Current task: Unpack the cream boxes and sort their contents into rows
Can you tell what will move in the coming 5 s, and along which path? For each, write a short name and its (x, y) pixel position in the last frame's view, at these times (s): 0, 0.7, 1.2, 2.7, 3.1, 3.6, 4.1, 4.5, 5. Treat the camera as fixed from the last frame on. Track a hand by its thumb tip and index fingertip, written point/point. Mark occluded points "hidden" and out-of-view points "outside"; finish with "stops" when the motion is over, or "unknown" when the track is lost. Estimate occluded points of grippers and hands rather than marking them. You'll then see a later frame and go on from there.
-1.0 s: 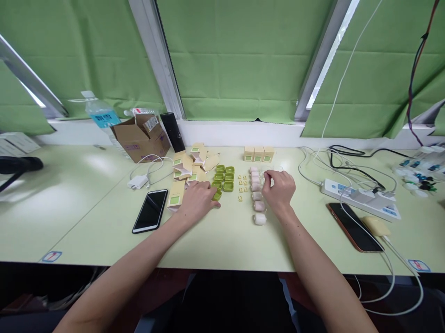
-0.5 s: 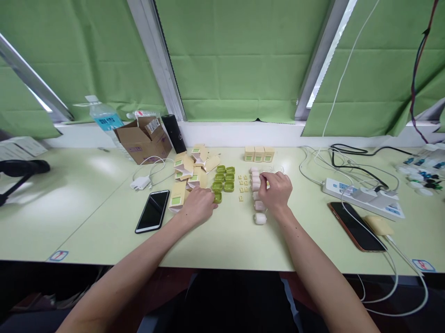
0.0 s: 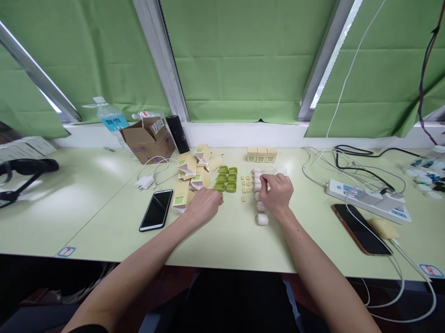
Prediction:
cream box with green label: (252, 154) (252, 154) (252, 154) (252, 154) (252, 154) (251, 154) (243, 157) (238, 194) (231, 186)
left hand: (218, 199)/(216, 208) (221, 189)/(224, 194) (215, 201)/(217, 208) (224, 192)/(221, 199) (222, 187)/(221, 191) (221, 186)/(221, 190) (224, 187)/(223, 185) (231, 189)/(239, 178) (237, 196)/(230, 178)
right hand: (264, 178)/(260, 181) (250, 193)/(248, 197) (249, 197)/(247, 202) (262, 165)/(258, 160) (258, 158)/(252, 143) (252, 157)/(247, 149) (246, 155)/(254, 141) (241, 189)/(247, 173) (234, 200)/(243, 176)

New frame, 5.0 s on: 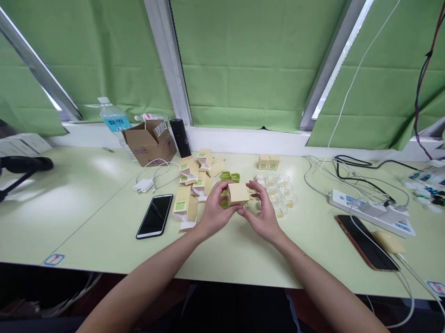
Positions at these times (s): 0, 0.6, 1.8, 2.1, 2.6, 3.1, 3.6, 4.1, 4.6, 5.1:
cream box with green label: (238, 193) (239, 200) (242, 196) (241, 195) (238, 194) (239, 197) (231, 193) (227, 180) (227, 185) (245, 192)
green plastic lid: hidden hidden hidden hidden (239, 197) (245, 195) (252, 193) (243, 207) (239, 219) (240, 220)
clear plastic cup: hidden hidden hidden hidden hidden hidden (244, 194) (241, 214) (237, 223) (239, 226)
left hand: (242, 203)/(234, 184) (228, 202)/(243, 189) (230, 204)/(240, 196) (232, 203)/(241, 190) (229, 202)/(240, 184) (234, 203)/(248, 190) (225, 197)/(239, 180) (222, 189)/(220, 169) (228, 188)/(219, 169) (229, 187)/(232, 181)
right hand: (238, 207)/(248, 183) (244, 204)/(247, 186) (262, 198)/(247, 196) (263, 198)/(246, 192) (256, 200)/(247, 201) (246, 202)/(245, 202) (258, 191)/(260, 197) (246, 203)/(248, 206) (242, 211)/(240, 209) (250, 197)/(244, 193)

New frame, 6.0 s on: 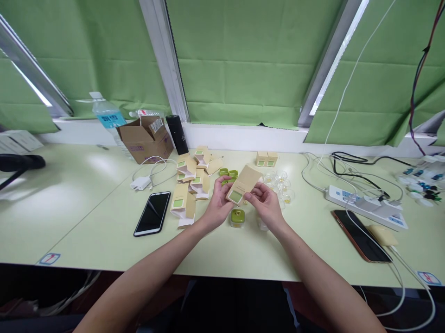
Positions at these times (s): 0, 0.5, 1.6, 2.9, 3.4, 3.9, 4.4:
cream box with green label: (241, 187) (245, 188) (243, 189) (234, 148) (233, 158) stops
left hand: (239, 201)/(231, 180) (242, 203)/(235, 182) (243, 200)/(235, 182) (228, 150)/(224, 153) (231, 157)/(226, 157) (225, 148)/(224, 150) (233, 224)/(235, 206)
right hand: (244, 193)/(246, 187) (253, 187)/(252, 184) (254, 187)/(249, 184) (266, 184)/(263, 183) (254, 193)/(248, 196) (256, 194)/(250, 197) (239, 214)/(238, 212)

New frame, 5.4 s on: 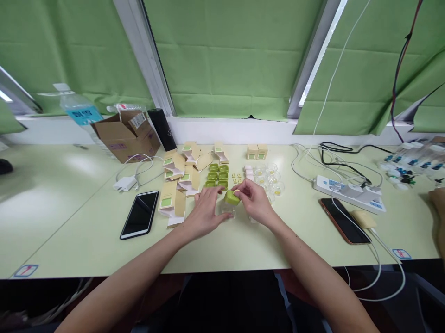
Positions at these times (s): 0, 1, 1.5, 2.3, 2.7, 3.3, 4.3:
green plastic lid: (232, 197) (211, 185) (213, 185) (217, 187) (211, 188) (222, 187) (216, 191)
clear plastic cup: (228, 208) (265, 198) (279, 200) stops
pale pink rounded case: hidden (212, 192) (212, 192) (216, 194) (213, 193) (228, 188) (222, 192)
left hand: (231, 213)/(227, 191) (216, 191)/(208, 178) (218, 193)/(209, 179) (221, 196)/(213, 182) (220, 195)/(210, 190) (223, 187)/(229, 182) (218, 190)/(225, 187)
right hand: (234, 192)/(238, 194) (276, 192)/(272, 195) (292, 204)/(283, 205) (255, 208)/(248, 209) (217, 194)/(212, 190) (226, 193)/(224, 184) (224, 196)/(219, 185)

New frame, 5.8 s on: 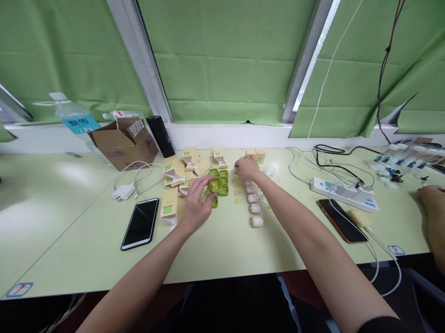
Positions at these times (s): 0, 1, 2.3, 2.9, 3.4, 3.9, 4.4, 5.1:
green plastic lid: (215, 185) (217, 187) (231, 195) (229, 198) (232, 194) (228, 192) (228, 198) (210, 183)
small yellow clip: hidden hidden hidden hidden hidden (228, 193) (235, 196) (242, 198)
left hand: (214, 191)/(215, 179) (215, 192)/(217, 179) (227, 196)/(226, 196) (229, 198)/(225, 198) (226, 193)/(228, 194) (224, 194)/(229, 188) (227, 195)/(232, 200) (212, 185)/(210, 173)
right hand: (238, 171)/(236, 171) (237, 181)/(233, 181) (225, 203)/(228, 186) (224, 204)/(224, 189) (226, 200)/(229, 182) (234, 198)/(231, 187) (234, 198)/(226, 202) (249, 194)/(246, 200)

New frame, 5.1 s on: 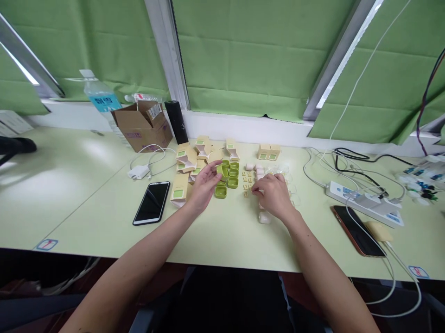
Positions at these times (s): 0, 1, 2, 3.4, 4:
green plastic lid: (222, 172) (234, 188) (235, 193) stops
left hand: (223, 174)/(222, 162) (231, 190)/(232, 194) (233, 196)/(232, 200) (217, 179)/(221, 177) (221, 183)/(225, 186)
right hand: (258, 189)/(255, 195) (275, 174)/(272, 178) (253, 196)/(250, 197) (289, 170)/(286, 171) (272, 155)/(269, 143)

